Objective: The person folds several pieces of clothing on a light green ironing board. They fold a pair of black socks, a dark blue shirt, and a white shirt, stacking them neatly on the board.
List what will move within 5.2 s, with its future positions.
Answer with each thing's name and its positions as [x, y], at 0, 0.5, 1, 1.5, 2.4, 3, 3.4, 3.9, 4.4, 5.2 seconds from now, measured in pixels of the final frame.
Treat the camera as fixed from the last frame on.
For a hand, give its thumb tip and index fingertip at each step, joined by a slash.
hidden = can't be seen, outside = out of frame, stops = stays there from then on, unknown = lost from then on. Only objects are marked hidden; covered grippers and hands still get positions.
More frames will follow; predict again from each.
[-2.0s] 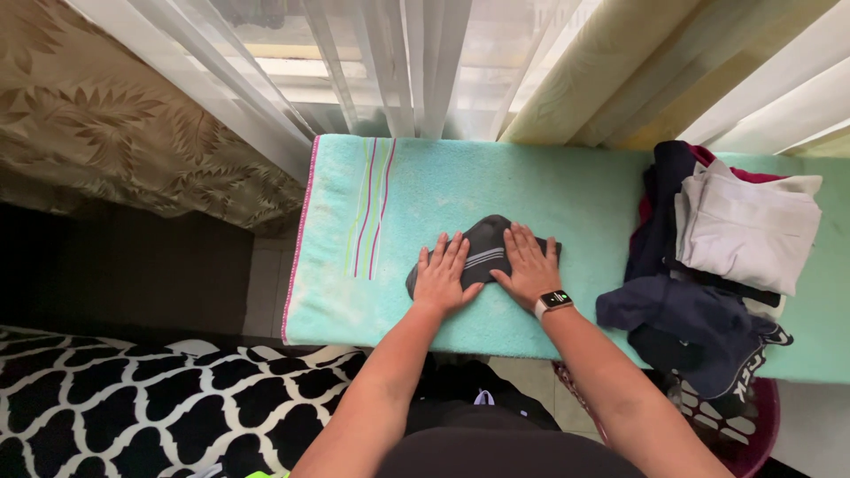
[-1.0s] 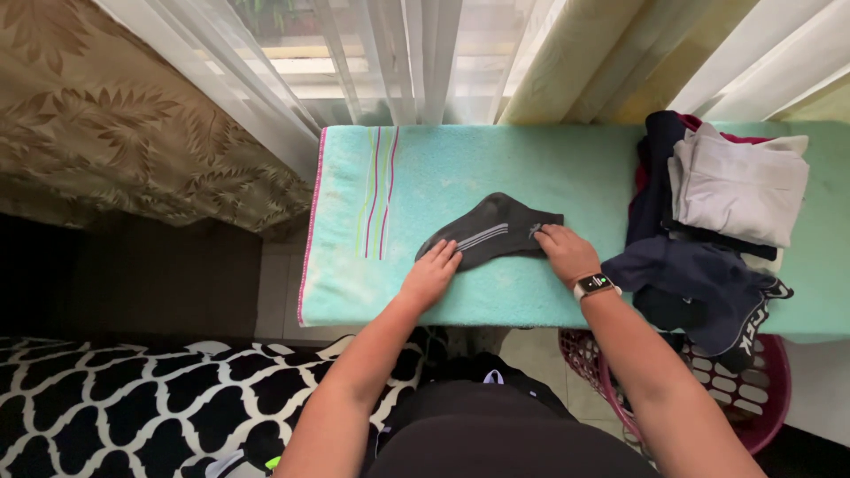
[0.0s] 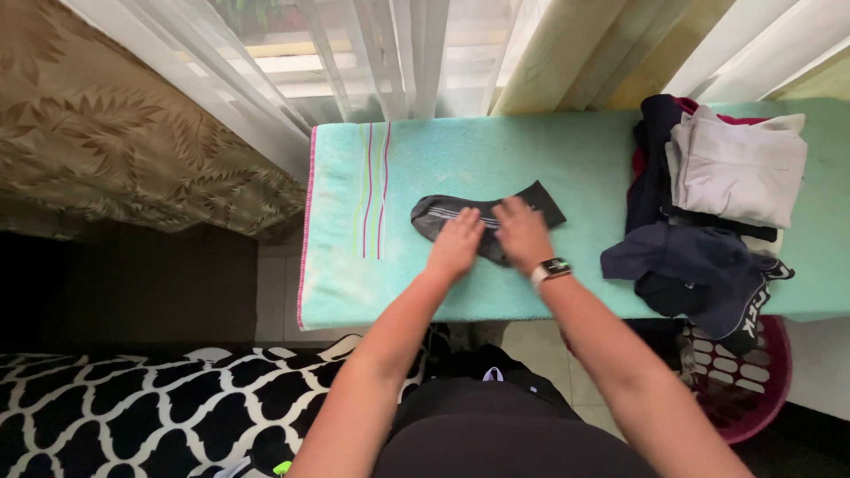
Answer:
pair of black socks: [489, 226] [482, 221] [487, 221] [484, 215] [509, 197] [494, 200] stops
left hand: [476, 239]/[483, 223] [459, 235]/[452, 203] [438, 216]/[421, 189] [509, 220]/[507, 213] [497, 180]/[503, 167] [492, 194]/[472, 165] [467, 179]/[466, 182] [467, 177]/[488, 184] [466, 176]/[473, 172] [475, 175]/[481, 179]
right hand: [495, 232]/[495, 209] [496, 228]/[508, 193] [540, 204]/[551, 184] [525, 211]/[536, 202] [513, 169]/[510, 164] [494, 177]/[497, 175] [509, 172]/[500, 181] [497, 174]/[487, 184] [518, 176]/[505, 188] [518, 169]/[512, 177]

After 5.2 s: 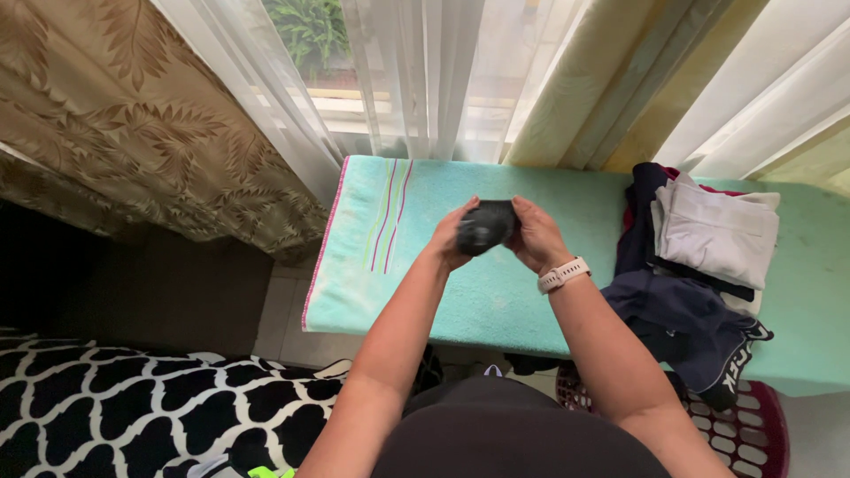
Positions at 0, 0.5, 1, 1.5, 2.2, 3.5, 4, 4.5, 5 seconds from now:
pair of black socks: [487, 226] [499, 211] [511, 208] [495, 195] [496, 210] [491, 186] [481, 203] [485, 206] [489, 215]
left hand: [478, 201]/[483, 207] [471, 194]/[477, 190] [500, 203]/[488, 202] [466, 179]/[461, 181] [490, 187]/[488, 202] [463, 170]/[444, 177] [474, 175]/[472, 184] [471, 176]/[474, 181] [471, 182]/[477, 191]
right hand: [515, 199]/[510, 206] [558, 180]/[521, 186] [521, 192]/[505, 207] [510, 197]/[513, 194] [507, 190]/[502, 191] [485, 196]/[500, 176] [507, 179]/[492, 179] [502, 187]/[495, 195] [503, 186]/[501, 200]

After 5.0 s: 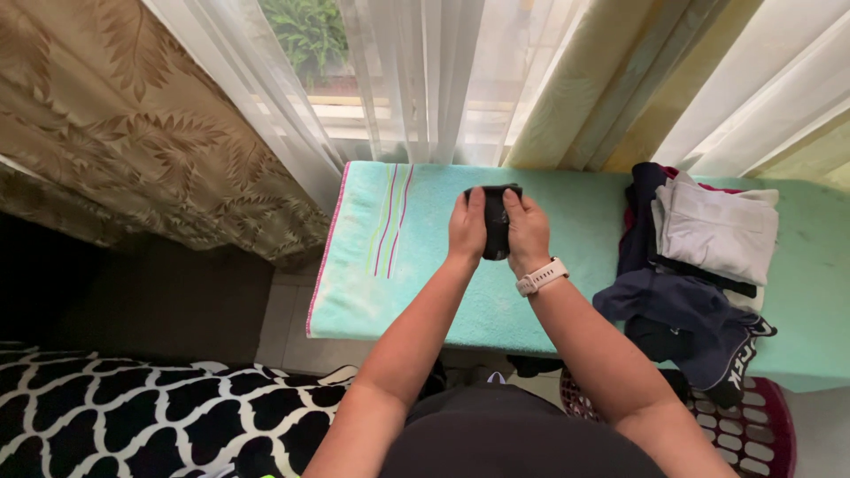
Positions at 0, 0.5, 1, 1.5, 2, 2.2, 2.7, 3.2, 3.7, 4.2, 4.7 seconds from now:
pair of black socks: [495, 219] [510, 230] [560, 251] [671, 253] [713, 226] [705, 227] [735, 226] stops
navy boxer briefs: [685, 327] [685, 327] [685, 327] [685, 327] [709, 312] [710, 312] [708, 306] [613, 237] [539, 235] [519, 238] [540, 210]
left hand: [478, 187]/[482, 196] [522, 245]/[511, 230] [556, 224]/[546, 231] [649, 215]/[634, 218] [693, 293]/[695, 272] [685, 318]/[696, 274] [673, 267]/[673, 264] [578, 195]/[583, 191] [545, 216]/[517, 185] [505, 167]/[516, 172] [508, 204]/[486, 155]
right hand: [509, 191]/[507, 204] [518, 205]/[519, 196] [571, 224]/[578, 235] [717, 240]/[713, 245] [737, 232]/[742, 230] [723, 237]/[739, 240] [748, 257]/[762, 252] [645, 242]/[646, 219] [530, 254]/[555, 212] [571, 170]/[567, 181] [613, 83]/[609, 97]

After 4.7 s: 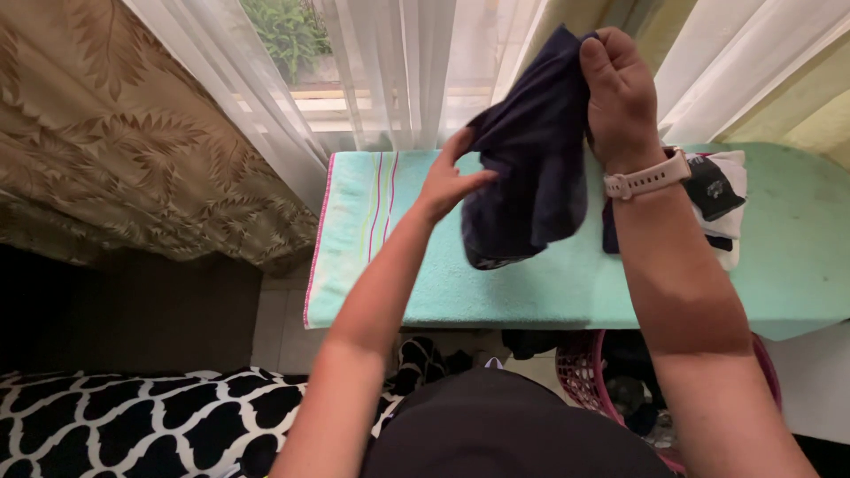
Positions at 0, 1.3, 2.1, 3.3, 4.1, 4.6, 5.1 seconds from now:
navy boxer briefs: [531, 159] [509, 189] [571, 185] [581, 128] [474, 210] [472, 206] [463, 224]
left hand: [495, 175]/[470, 131] [501, 128]/[500, 136] [491, 200]/[490, 194] [483, 38]/[478, 27] [416, 250]/[398, 253] [436, 247]/[425, 249] [398, 281]/[389, 281]
right hand: [588, 40]/[586, 55] [531, 170]/[534, 169] [630, 78]/[655, 65] [693, 164]/[700, 163] [559, 253]/[580, 245] [551, 259]/[564, 256] [546, 304]/[554, 301]

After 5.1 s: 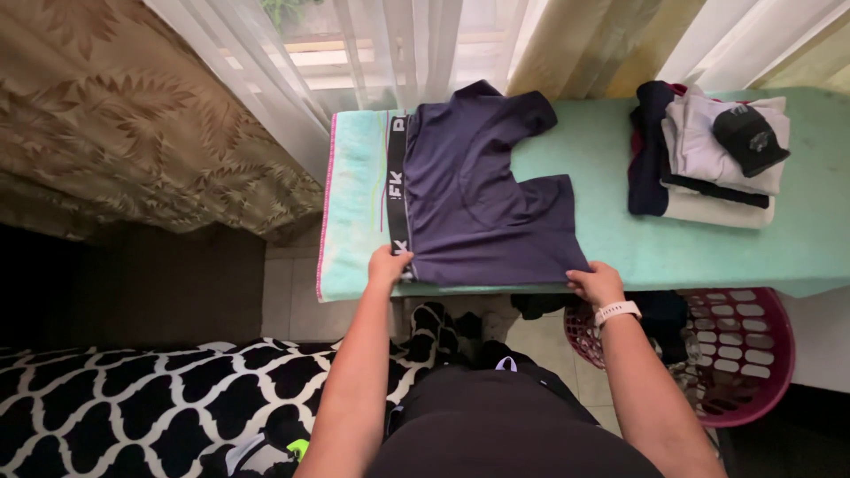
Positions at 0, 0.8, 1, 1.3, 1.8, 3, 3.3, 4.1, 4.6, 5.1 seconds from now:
navy boxer briefs: [478, 193] [478, 201] [480, 197] [480, 194] [472, 208] [471, 198] [473, 195] [475, 194] [468, 167] [475, 146]
left hand: [412, 255]/[402, 254] [395, 155]/[387, 148] [406, 136]/[403, 120] [418, 123]/[397, 108] [393, 131]/[379, 131] [396, 216]/[372, 215] [413, 246]/[392, 250] [417, 265]/[390, 260] [392, 233]/[385, 223] [387, 137]/[377, 135]
right hand: [567, 274]/[575, 270] [564, 143]/[572, 145] [551, 123]/[561, 123] [524, 117]/[538, 119] [549, 154]/[563, 160] [565, 199]/[582, 187] [556, 234]/[583, 229] [560, 265]/[575, 241] [574, 220]/[571, 195] [547, 105]/[554, 100]

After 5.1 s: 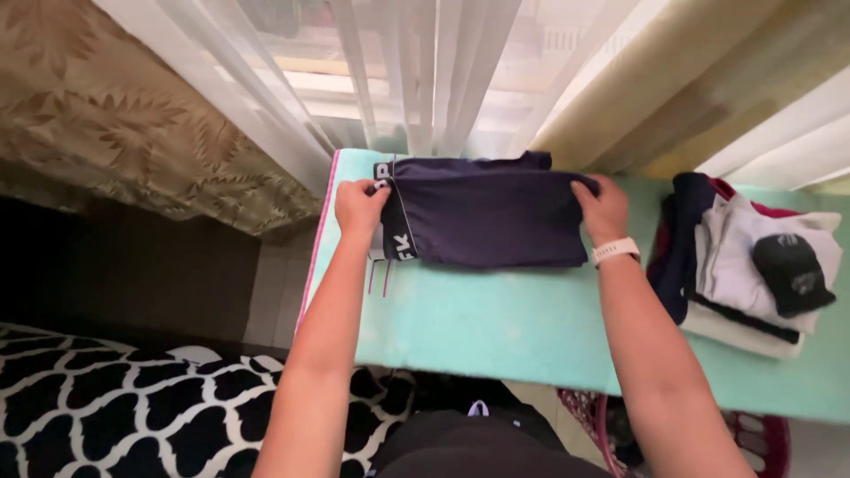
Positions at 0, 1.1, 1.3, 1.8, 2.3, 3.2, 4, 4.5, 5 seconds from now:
navy boxer briefs: [485, 215] [505, 176] [507, 181] [485, 293] [491, 305] [497, 298] [489, 289] [488, 287] [481, 290]
left hand: [389, 190]/[379, 185] [389, 158]/[388, 154] [393, 185]/[397, 187] [396, 326]/[395, 325] [508, 268]/[507, 270] [519, 237]/[519, 228] [476, 308]/[462, 270] [443, 296]/[436, 279] [430, 241]/[419, 238]
right hand: [573, 182]/[581, 177] [616, 173]/[618, 158] [640, 221]/[632, 203] [568, 355]/[562, 348] [562, 272]/[561, 260] [573, 268]/[585, 254] [525, 345]/[518, 332] [540, 343]/[551, 346] [511, 241]/[528, 228]

